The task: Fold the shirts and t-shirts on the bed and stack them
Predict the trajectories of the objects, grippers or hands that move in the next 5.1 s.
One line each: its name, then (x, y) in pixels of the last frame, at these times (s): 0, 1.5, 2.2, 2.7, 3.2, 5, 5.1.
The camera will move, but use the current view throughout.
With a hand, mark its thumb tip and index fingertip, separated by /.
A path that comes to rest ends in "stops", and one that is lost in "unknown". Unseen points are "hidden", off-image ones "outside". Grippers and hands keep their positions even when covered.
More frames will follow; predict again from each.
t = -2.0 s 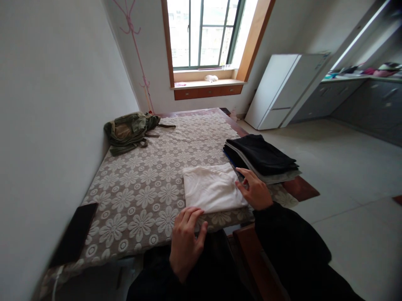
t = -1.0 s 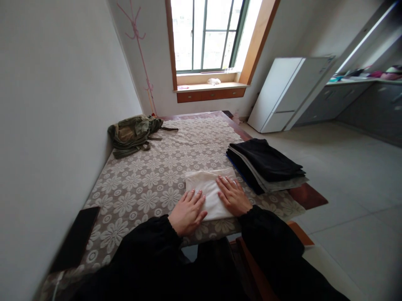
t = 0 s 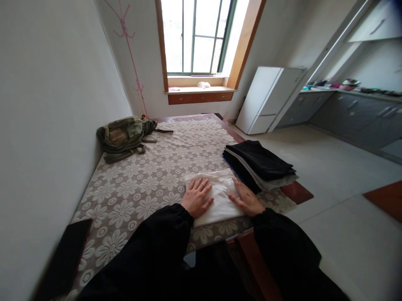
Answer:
white folded shirt: (217, 196) (216, 194) (211, 196) (210, 195) (215, 194) hidden (266, 126)
left hand: (214, 200)/(213, 186) (216, 210)/(221, 198) (213, 212)/(214, 205) (214, 211)/(217, 203) (214, 212)/(224, 196) (195, 181)/(199, 181) (196, 182)/(199, 182)
right hand: (230, 194)/(231, 178) (222, 204)/(219, 179) (225, 196)/(220, 194) (218, 194)/(216, 177) (221, 194)/(218, 171) unknown

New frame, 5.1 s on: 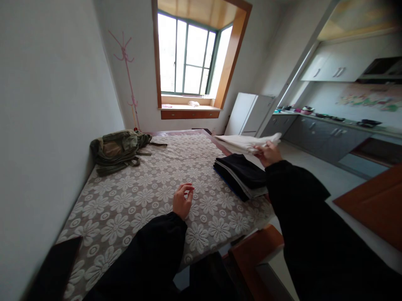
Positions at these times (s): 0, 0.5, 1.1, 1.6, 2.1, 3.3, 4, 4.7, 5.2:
white folded shirt: (248, 143) (244, 164) (244, 164) (241, 153) stops
left hand: (192, 192)/(195, 192) (193, 194)/(197, 194) (193, 195)/(198, 195) (195, 197)/(200, 197) (197, 197)/(202, 198) (199, 199)/(203, 201) (200, 200)/(204, 201) (200, 202)/(204, 202) (201, 203)/(204, 205)
right hand: (253, 146)/(259, 141) (254, 163)/(257, 165) (261, 176)/(260, 168) (235, 132)/(227, 134) (223, 150)/(218, 153) (216, 166)/(214, 164) (215, 168)/(214, 164) (214, 171)/(212, 167) (213, 163)/(213, 162)

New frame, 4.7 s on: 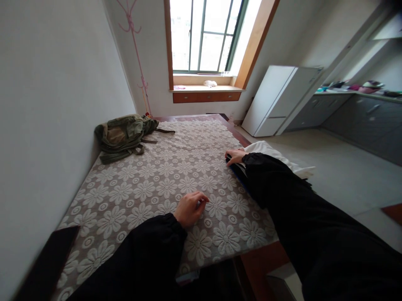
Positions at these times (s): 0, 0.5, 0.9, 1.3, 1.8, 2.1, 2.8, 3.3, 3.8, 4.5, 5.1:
white folded shirt: (270, 152) (270, 152) (270, 152) (270, 152) (270, 152) (270, 152) (270, 152) (270, 152) (275, 163) stops
stack of black and grey folded clothes: (242, 173) (242, 173) (242, 173) (242, 173) (242, 173) (242, 173) (242, 173) (269, 181) (268, 179) stops
blue marathon t-shirt: hidden hidden hidden hidden hidden hidden (244, 185) (249, 187) (249, 187) (248, 184) (251, 190)
left hand: (205, 203)/(210, 205) (205, 205)/(210, 207) (205, 206)/(210, 208) (205, 206)/(209, 208) (186, 190)/(184, 180) stops
right hand: (227, 165)/(225, 160) (225, 155)/(226, 154) (251, 133)/(250, 140) (253, 165)/(246, 166) (202, 196)/(200, 194) (197, 183)/(200, 186) (283, 203)/(276, 203) (283, 195)/(282, 196) (292, 192)/(288, 192) (302, 195)/(295, 195) (287, 177)/(272, 177)

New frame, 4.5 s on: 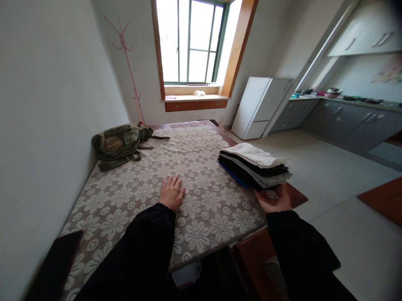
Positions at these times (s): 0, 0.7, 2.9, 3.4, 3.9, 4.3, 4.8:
white folded shirt: (252, 155) (252, 156) (91, 168) stops
stack of black and grey folded clothes: (254, 171) (252, 172) (119, 153) stops
blue marathon t-shirt: (237, 179) (241, 184) (128, 144) (164, 193) (176, 186) (184, 181) (183, 182)
right hand: (281, 184)/(276, 184) (268, 170)/(256, 170) (134, 143)/(141, 148) (184, 172)/(183, 175) (190, 172)/(188, 169) (190, 171)/(193, 164) (196, 173)/(194, 167)

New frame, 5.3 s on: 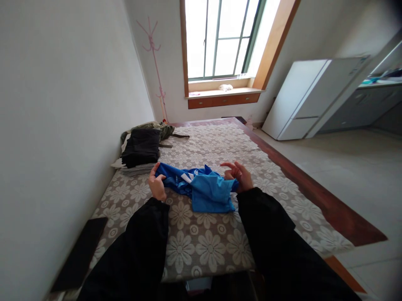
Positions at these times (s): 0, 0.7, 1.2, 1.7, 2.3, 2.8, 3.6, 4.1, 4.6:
blue marathon t-shirt: (198, 186) (202, 194) (202, 194) (203, 197) (203, 200) (204, 201) (218, 228) (226, 263) outside
right hand: (232, 165)/(222, 169) (203, 189)/(199, 190) (203, 184)/(205, 186) (197, 218)/(186, 209) (207, 182)/(199, 177) (210, 182)/(208, 181) (261, 160)/(259, 158) outside/(265, 295) outside

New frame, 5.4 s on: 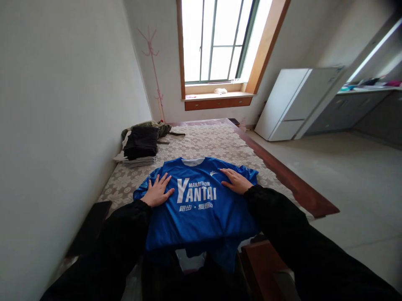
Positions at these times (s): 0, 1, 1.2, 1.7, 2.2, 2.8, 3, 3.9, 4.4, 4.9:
blue marathon t-shirt: (197, 205) (196, 206) (197, 207) (197, 211) (196, 214) (196, 210) (196, 210) (194, 205) stops
left hand: (174, 190)/(171, 177) (185, 199)/(183, 183) (185, 210)/(180, 190) (180, 242)/(176, 214) (183, 180)/(177, 172) (183, 174)/(177, 166) (184, 174)/(178, 165) (185, 169)/(178, 160) (185, 171)/(176, 161) (179, 180)/(175, 169)
right hand: (222, 183)/(219, 171) (207, 192)/(206, 175) (209, 197)/(208, 178) (215, 192)/(211, 175) (207, 177)/(208, 167) (205, 174)/(206, 162) (201, 174)/(202, 163) (197, 170)/(199, 159) (198, 170)/(203, 158) (203, 179)/(206, 163)

